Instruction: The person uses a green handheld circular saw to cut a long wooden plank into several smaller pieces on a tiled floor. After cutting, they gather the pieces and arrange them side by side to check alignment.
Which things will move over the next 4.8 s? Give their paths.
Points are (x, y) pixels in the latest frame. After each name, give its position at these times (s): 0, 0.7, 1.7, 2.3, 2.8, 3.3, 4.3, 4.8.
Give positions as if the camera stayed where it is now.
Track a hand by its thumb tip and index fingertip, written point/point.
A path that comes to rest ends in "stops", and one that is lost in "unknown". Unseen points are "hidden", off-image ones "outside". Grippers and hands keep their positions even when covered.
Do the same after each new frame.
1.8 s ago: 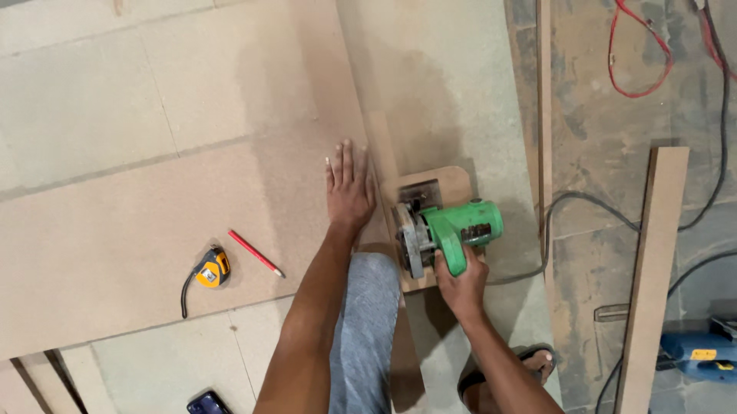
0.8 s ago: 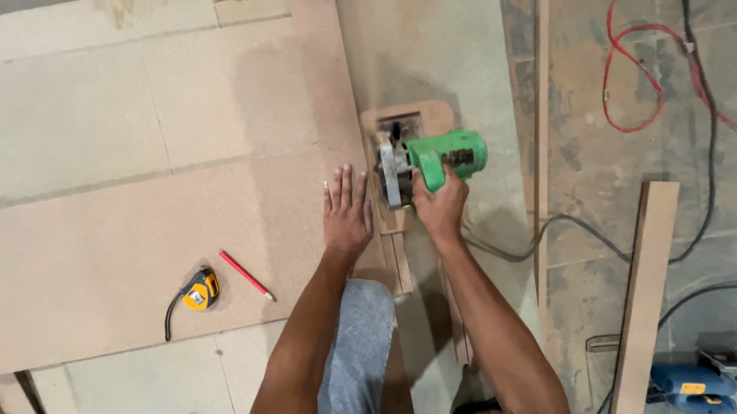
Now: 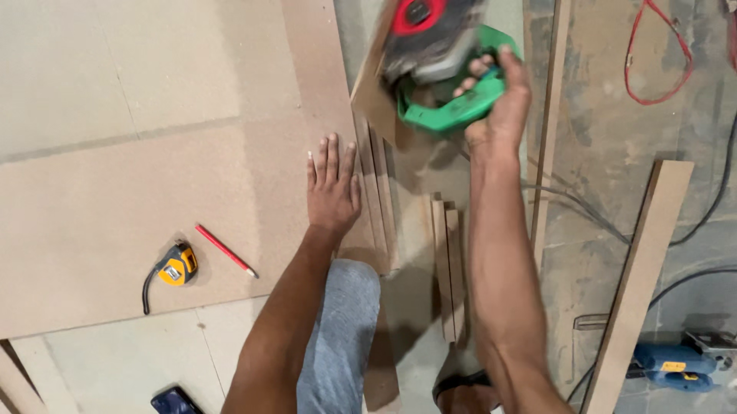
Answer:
green circular saw: (438, 58) (501, 109) (530, 113) stops
long wooden guide plank: (330, 124) (330, 124) (385, 228) (399, 221) (400, 214) (392, 212) (396, 222) (398, 226)
narrow wooden strip: (382, 190) (382, 190) (438, 132) (463, 173) stops
left hand: (355, 179)/(350, 143) (374, 172)/(357, 135) (370, 187)/(350, 153) (362, 164)/(355, 131) (351, 170)/(350, 136) (347, 167)/(348, 133) stops
right hand: (504, 56)/(490, 60) (551, 86)/(528, 83) (437, 164)/(447, 136) (405, 284)/(408, 272) (407, 287)/(409, 272) (402, 281)/(402, 268) (403, 284)/(404, 271) (402, 285)/(404, 273)

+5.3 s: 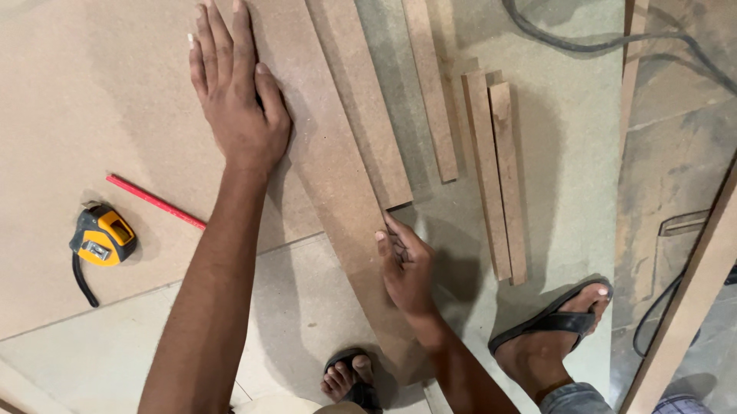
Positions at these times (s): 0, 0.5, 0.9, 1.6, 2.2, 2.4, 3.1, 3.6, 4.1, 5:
green circular saw: outside outside outside outside outside outside outside (475, 221) (456, 237) (433, 182)
long wooden guide plank: (328, 170) (324, 166) (316, 150) (312, 112) (266, 75) stops
left hand: (259, 70)/(237, 6) (258, 77)/(231, 12) (264, 83)/(235, 18) (264, 71)/(232, 0) (268, 56)/outside (286, 50)/outside (292, 54)/outside (291, 39)/outside (291, 36)/outside (299, 34)/outside
right hand: (379, 234)/(384, 213) (382, 235)/(386, 215) (391, 230)/(390, 212) (396, 225)/(394, 206) (511, 69)/(496, 63) outside outside (490, 257)/(492, 242) (453, 275)/(461, 270) (430, 216)/(438, 215)

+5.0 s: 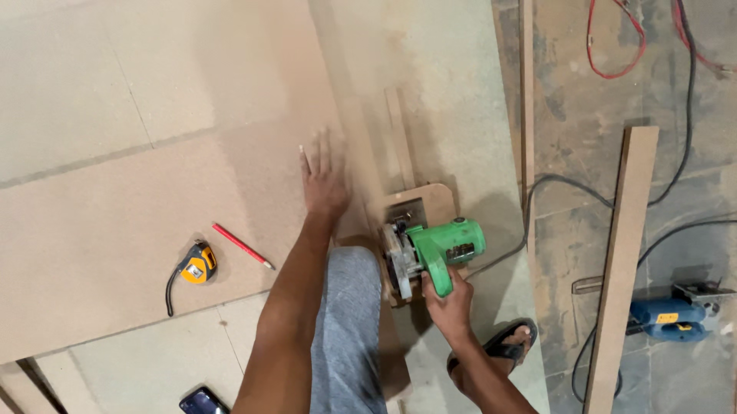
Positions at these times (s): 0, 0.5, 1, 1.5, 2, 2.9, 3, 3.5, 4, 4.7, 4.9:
green circular saw: (428, 247) (415, 202) (403, 138) (392, 70) (424, 22) (461, 49) (464, 53) (479, 80) hidden hidden hidden
long wooden guide plank: (317, 144) (317, 144) (317, 144) (317, 144) (317, 144) (317, 144) (317, 144) (387, 186) (385, 218) (344, 235) (339, 225)
narrow wooden strip: (400, 140) (400, 140) (400, 140) (400, 140) (400, 140) (400, 140) (400, 140) (411, 124) (426, 174) (431, 190) (431, 190)
narrow wooden strip: hidden hidden (379, 165) (379, 165) (379, 165) (379, 165) (379, 165) (390, 134) (415, 172) (421, 193) (421, 193)
left hand: (349, 169)/(342, 138) (350, 163)/(345, 133) (351, 162)/(345, 130) (350, 159)/(343, 128) (351, 158)/(344, 125) (351, 165)/(344, 134) (351, 165)/(344, 134) (375, 155)/(358, 120) (367, 171)/(348, 135) (337, 216)/(319, 192) (340, 215)/(321, 190)
right hand: (425, 274)/(430, 274) (413, 220)/(420, 224) (402, 149)/(410, 159) (388, 73)/(393, 83) outside/(473, 13) (507, 41)/(485, 42) (506, 51)/(483, 58) (394, 168)/(407, 137) (408, 208)/(415, 187) (399, 215)/(401, 210) (401, 213)/(404, 208)

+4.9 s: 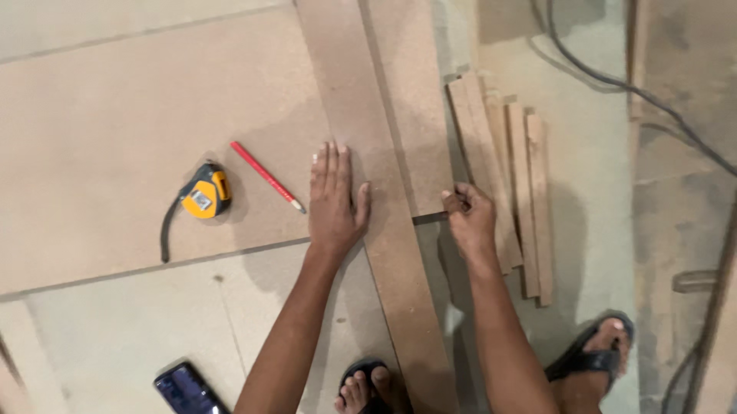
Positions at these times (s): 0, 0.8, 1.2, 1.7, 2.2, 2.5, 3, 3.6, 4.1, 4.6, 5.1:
long wooden guide plank: (374, 190) (388, 170) (382, 161) (384, 166) (390, 184) (390, 186) (391, 189) (388, 189) (385, 183) (383, 185) (366, 191)
left hand: (364, 184)/(342, 147) (347, 92)/(350, 46) (348, 90)/(347, 43) (344, 91)/(343, 45) (346, 86)/(343, 44) (348, 85)/(342, 51) (348, 89)/(343, 56) (346, 90)/(340, 55) (344, 93)/(340, 51) (339, 94)/(335, 46) (363, 100)/(355, 50)
right hand: (445, 192)/(449, 187) (414, 246)/(419, 232) (416, 244)/(422, 231) (418, 246)/(421, 228) (418, 251)/(419, 233) (417, 253)/(419, 236) (418, 250)/(420, 233) (416, 249)/(416, 233) (417, 247)/(417, 232) (414, 245)/(416, 228) (403, 269)/(404, 254)

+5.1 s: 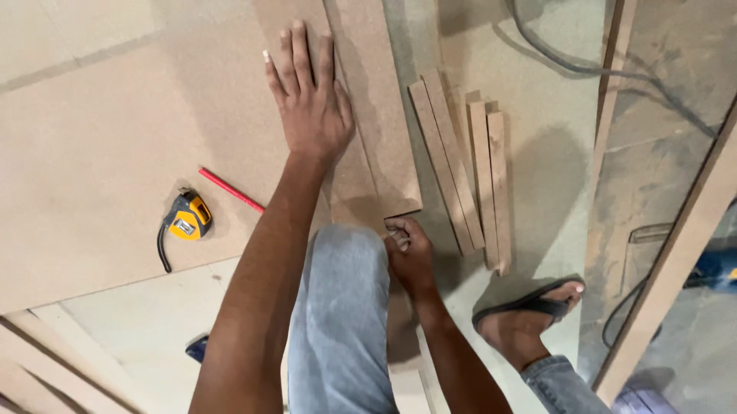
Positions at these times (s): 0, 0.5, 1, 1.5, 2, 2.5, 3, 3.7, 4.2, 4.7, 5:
green circular saw: hidden hidden outside outside (533, 61) (469, 234) (458, 220) (449, 206) (440, 183) (430, 114) (427, 71)
long wooden guide plank: (346, 173) (344, 165) (322, 98) stops
left hand: (336, 84)/(322, 32) (330, 79)/(315, 22) (328, 63)/(314, 2) (330, 60)/(313, 1) (330, 57)/outside (341, 64)/(324, 8) (340, 60)/(324, 5) (343, 56)/outside (346, 58)/outside (348, 44)/outside (347, 41)/outside
right hand: (385, 235)/(387, 221) (400, 220)/(399, 218) outside outside (554, 103)/(548, 100) (466, 265)/(473, 257) (451, 259)/(459, 257) (438, 240)/(444, 241) (433, 214)/(437, 216) (425, 145)/(430, 151) (422, 103)/(431, 114)

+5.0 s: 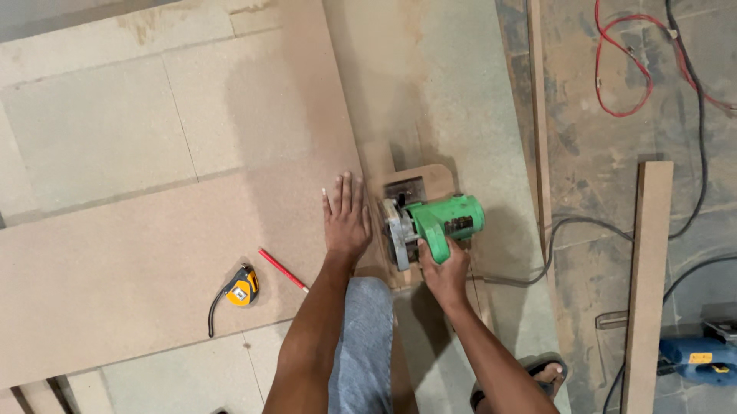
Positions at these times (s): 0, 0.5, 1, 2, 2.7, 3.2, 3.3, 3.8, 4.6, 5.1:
green circular saw: (426, 224) (414, 179) (398, 137) (479, 72) (478, 100) hidden hidden hidden hidden hidden
narrow wooden strip: (435, 225) (435, 225) (435, 225) (435, 225) (435, 225) (435, 225) (435, 225) (435, 225) (557, 271) (545, 284)
narrow wooden strip: (426, 230) (426, 230) (426, 230) (426, 230) (426, 230) (426, 230) (426, 230) (426, 230) (559, 278) (540, 292)
narrow wooden strip: (459, 240) (459, 240) (459, 240) (459, 240) (459, 240) (459, 240) (459, 240) (459, 240) (626, 301) (647, 302)
narrow wooden strip: (472, 238) (472, 238) (472, 238) (472, 238) (472, 238) (472, 238) (472, 238) (472, 238) (606, 290) (640, 300)
wider short wooden piece: hidden (398, 249) (398, 249) (398, 249) (389, 180) (485, 199) (543, 246) (630, 338) (641, 345) (641, 345)
left hand: (365, 208)/(358, 177) (364, 203)/(355, 173) (364, 204)/(355, 173) (363, 199)/(353, 168) (363, 199)/(356, 166) (377, 185)/(372, 153) (387, 186)/(382, 156) (418, 324)/(412, 303) (480, 249)/(465, 215) (477, 262)/(484, 238)
right hand: (422, 242)/(429, 248) (409, 191)/(416, 202) (397, 142)/(403, 151) (517, 76)/(506, 71) (396, 231)/(396, 208) (482, 251)/(499, 221) (533, 293)/(556, 269) (621, 332)/(641, 323) (514, 293)/(549, 257) (532, 285)/(546, 268)

